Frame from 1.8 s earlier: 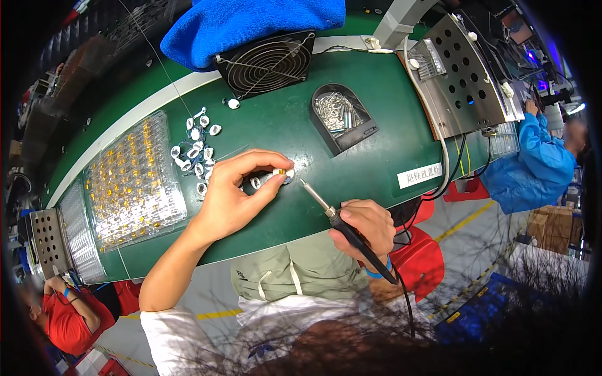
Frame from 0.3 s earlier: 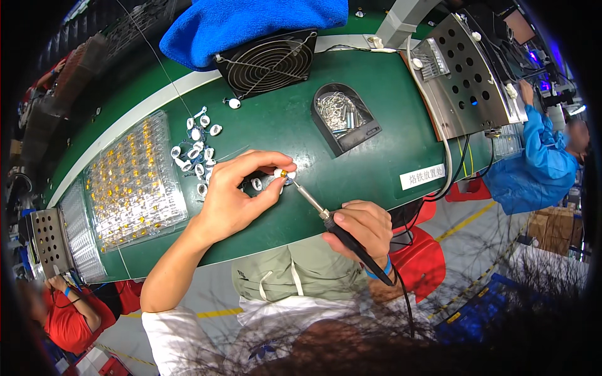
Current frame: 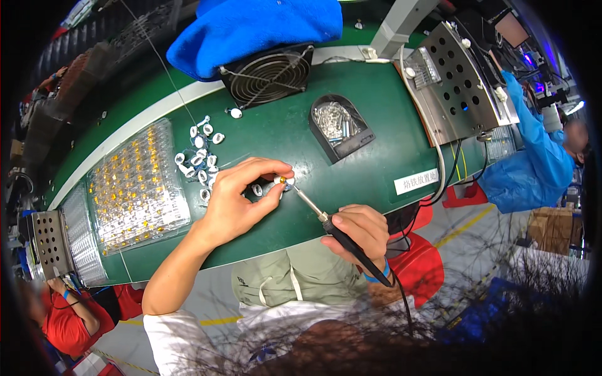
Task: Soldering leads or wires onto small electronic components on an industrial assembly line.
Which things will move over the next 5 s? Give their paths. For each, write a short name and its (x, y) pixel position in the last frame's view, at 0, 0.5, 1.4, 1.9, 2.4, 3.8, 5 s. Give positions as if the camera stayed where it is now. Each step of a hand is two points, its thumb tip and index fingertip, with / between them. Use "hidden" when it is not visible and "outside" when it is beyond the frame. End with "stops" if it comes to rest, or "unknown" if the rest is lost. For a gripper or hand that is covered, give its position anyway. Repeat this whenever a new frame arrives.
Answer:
black-handled soldering iron: (336, 232) (360, 180) (351, 197) (338, 194) (326, 195) (344, 193) (332, 230)
white earbud shell: (288, 182) (213, 148) (154, 71) hidden hidden hidden hidden
white earbud shell: hidden hidden hidden (272, 180) (279, 187) (292, 182) (292, 182)
small yellow button battery: (282, 180) (222, 137) (144, 82) hidden hidden hidden hidden
left hand: (279, 188)/(287, 170) (208, 159)/(212, 147) (186, 134)/(189, 123) (262, 182)/(262, 176) (260, 205)/(263, 194) (113, 238)/(106, 227) (281, 182)/(283, 173)
right hand: (320, 238)/(337, 220) (343, 187)/(350, 160) (327, 201)/(333, 187) (312, 201)/(316, 192) (309, 203)/(304, 196) (315, 202)/(319, 192) (314, 231)/(329, 213)

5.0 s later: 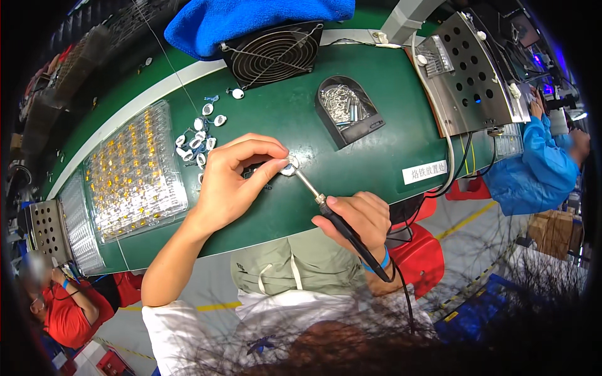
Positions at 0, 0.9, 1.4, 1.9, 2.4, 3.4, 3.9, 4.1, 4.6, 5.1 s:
black-handled soldering iron: (332, 216) (342, 215) (337, 215) (335, 214) (335, 214) (344, 213) (373, 168) (356, 174) (341, 173) (345, 182)
white earbud shell: (291, 164) (291, 164) (291, 164) (291, 164) (291, 164) (291, 164) (175, 110) (145, 98) (132, 69) (132, 69)
small yellow button battery: hidden hidden (279, 161) (280, 162) (281, 162) (282, 160) (200, 112) (171, 97) (121, 71) (121, 71)
left hand: (280, 164)/(282, 155) (280, 165)/(283, 156) (277, 168)/(285, 149) (278, 170)/(285, 151) (277, 169)/(286, 151) (278, 167)/(287, 149) (239, 156)/(245, 144) (149, 99)/(150, 87) (205, 101)/(204, 94) (163, 145)/(164, 141)
right hand: (313, 217)/(329, 198) (318, 221)/(339, 199) (319, 218)/(338, 200) (317, 218)/(335, 199) (316, 219)/(335, 200) (320, 222)/(343, 199) (353, 171)/(363, 143) (332, 180)/(342, 156) (322, 179)/(325, 155) (324, 188)/(328, 166)

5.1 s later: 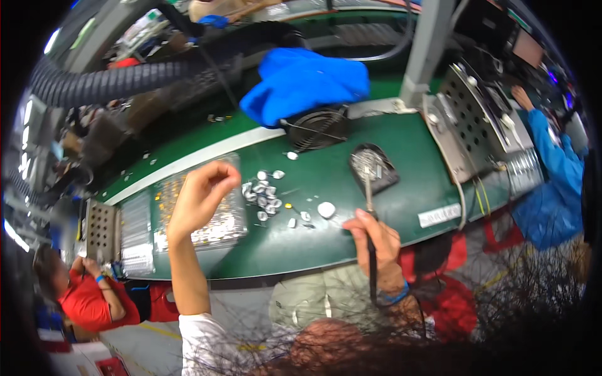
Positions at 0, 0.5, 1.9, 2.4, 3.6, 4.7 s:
black-handled soldering iron: (372, 223) (350, 224) (381, 247) (368, 252) (369, 250) (373, 250)
left hand: (240, 181)/(241, 179) (321, 209)/(322, 202) (311, 198)/(313, 189) (324, 209)/(330, 204) (325, 209)/(329, 204) (325, 215)/(328, 205)
right hand: (356, 228)/(358, 209) (343, 231)/(336, 221) (361, 258)/(370, 235) (352, 256)/(367, 238) (356, 257)/(371, 238) (360, 257)/(374, 239)

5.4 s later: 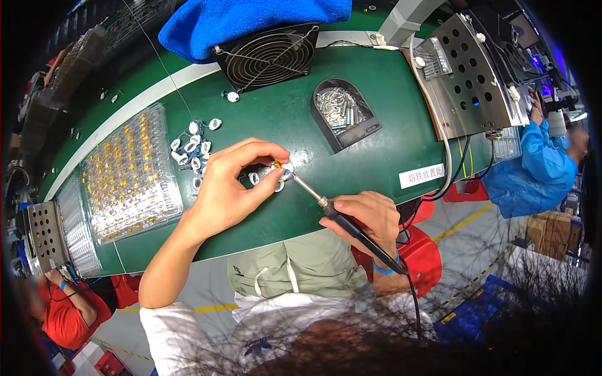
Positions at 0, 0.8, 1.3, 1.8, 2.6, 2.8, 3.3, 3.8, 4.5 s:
black-handled soldering iron: (336, 215) (341, 216) (336, 216) (335, 216) (364, 158) (366, 176) (341, 183) (339, 182) (327, 180)
white earbud shell: (286, 171) (286, 171) (286, 171) (286, 171) (283, 170) (176, 126) (100, 111) (100, 111) hidden
white earbud shell: hidden hidden hidden hidden (129, 78) (129, 78) (154, 73) (275, 168) (283, 171)
small yellow button battery: (277, 164) hidden hidden (278, 166) (140, 123) (121, 117) (90, 110) (90, 110) hidden
right hand: (321, 222)/(339, 207) (322, 223)/(343, 203) (320, 223)/(339, 207) (320, 224)/(337, 206) (353, 169)/(359, 140) (344, 181)/(357, 155) (318, 184)/(325, 164) (316, 187)/(314, 179) (302, 189)/(297, 177)

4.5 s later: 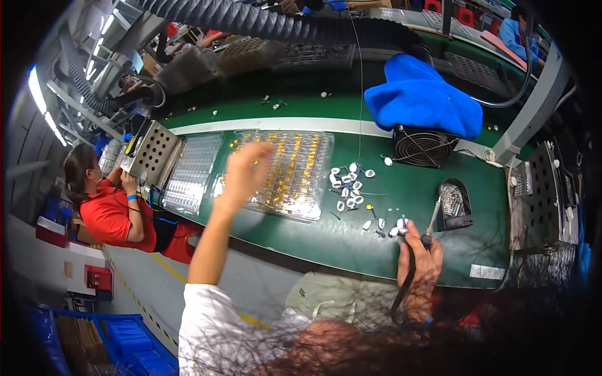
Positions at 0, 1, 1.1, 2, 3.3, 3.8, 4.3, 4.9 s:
black-handled soldering iron: (424, 245) (430, 253) (433, 254) (415, 276) stops
left hand: (268, 159)/(271, 149) (297, 160)/(300, 153) (340, 182)/(345, 175) (393, 225)/(399, 220) (393, 226)/(398, 223) (393, 226)/(399, 223) (392, 226)/(398, 224) (394, 228)/(404, 215)
right hand: (404, 246)/(407, 234) (413, 249)/(418, 233) (410, 256)/(427, 236) (402, 273)/(422, 263) stops

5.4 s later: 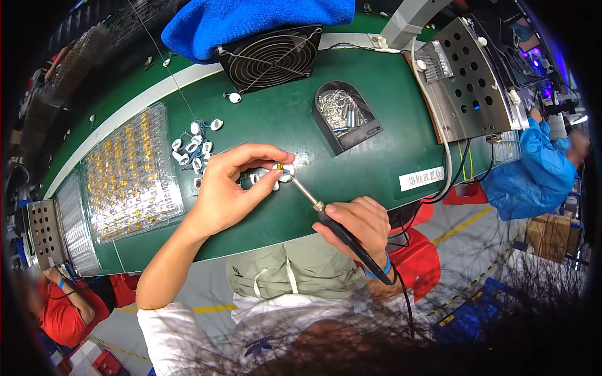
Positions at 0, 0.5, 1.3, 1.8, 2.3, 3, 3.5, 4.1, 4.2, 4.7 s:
black-handled soldering iron: (333, 222) (333, 222) (347, 195) (345, 192) (338, 186) (333, 180) (336, 177) (332, 181) (333, 182) (162, 203)
white earbud shell: (287, 171) (287, 171) (139, 91) hidden hidden hidden hidden hidden hidden hidden
white earbud shell: hidden hidden (184, 51) (221, 95) (281, 168) stops
left hand: (277, 175)/(282, 156) (279, 173)/(284, 157) (142, 91)/(144, 80) (172, 61)/(175, 55) (264, 173)/(265, 168) (88, 199)/(84, 192) (91, 207)/(87, 199) (86, 199)/(89, 190) (88, 199)/(90, 189) (89, 196)/(89, 179)

